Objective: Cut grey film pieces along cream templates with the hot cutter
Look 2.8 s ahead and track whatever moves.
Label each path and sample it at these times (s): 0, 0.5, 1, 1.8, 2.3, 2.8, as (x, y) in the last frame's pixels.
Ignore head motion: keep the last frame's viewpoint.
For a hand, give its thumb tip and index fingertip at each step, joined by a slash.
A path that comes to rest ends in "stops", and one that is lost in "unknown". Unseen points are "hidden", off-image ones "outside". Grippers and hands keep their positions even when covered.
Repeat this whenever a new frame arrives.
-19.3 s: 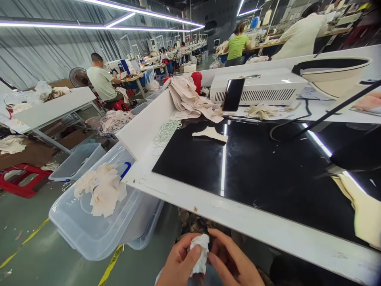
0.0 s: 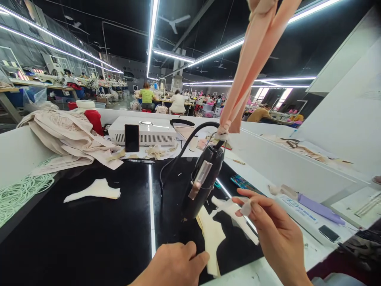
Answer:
translucent grey film piece: (246, 209) (238, 252) (188, 281) (156, 261) (146, 260) (147, 248)
left hand: (190, 255)/(200, 260) (195, 249)/(206, 256) (195, 266)/(192, 260) (159, 241)/(149, 243) (152, 237)/(149, 242) (141, 225)/(148, 223)
right hand: (252, 202)/(246, 206) (289, 251)/(257, 259) (222, 250)/(202, 251) (180, 269)/(183, 275) unknown

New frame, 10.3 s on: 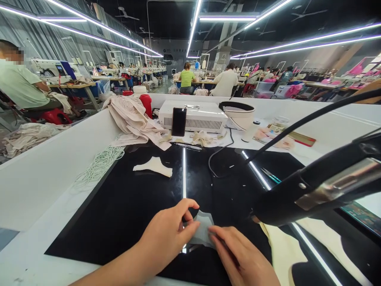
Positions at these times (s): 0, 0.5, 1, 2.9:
translucent grey film piece: (203, 230) (204, 231) (204, 232) (216, 241)
left hand: (196, 224)/(198, 214) (193, 228)/(192, 234) (195, 231)/(193, 239) (222, 264)/(216, 240)
right hand: (218, 239)/(207, 230) (222, 244)/(209, 233) (222, 243)/(209, 234) (288, 238)/(313, 217)

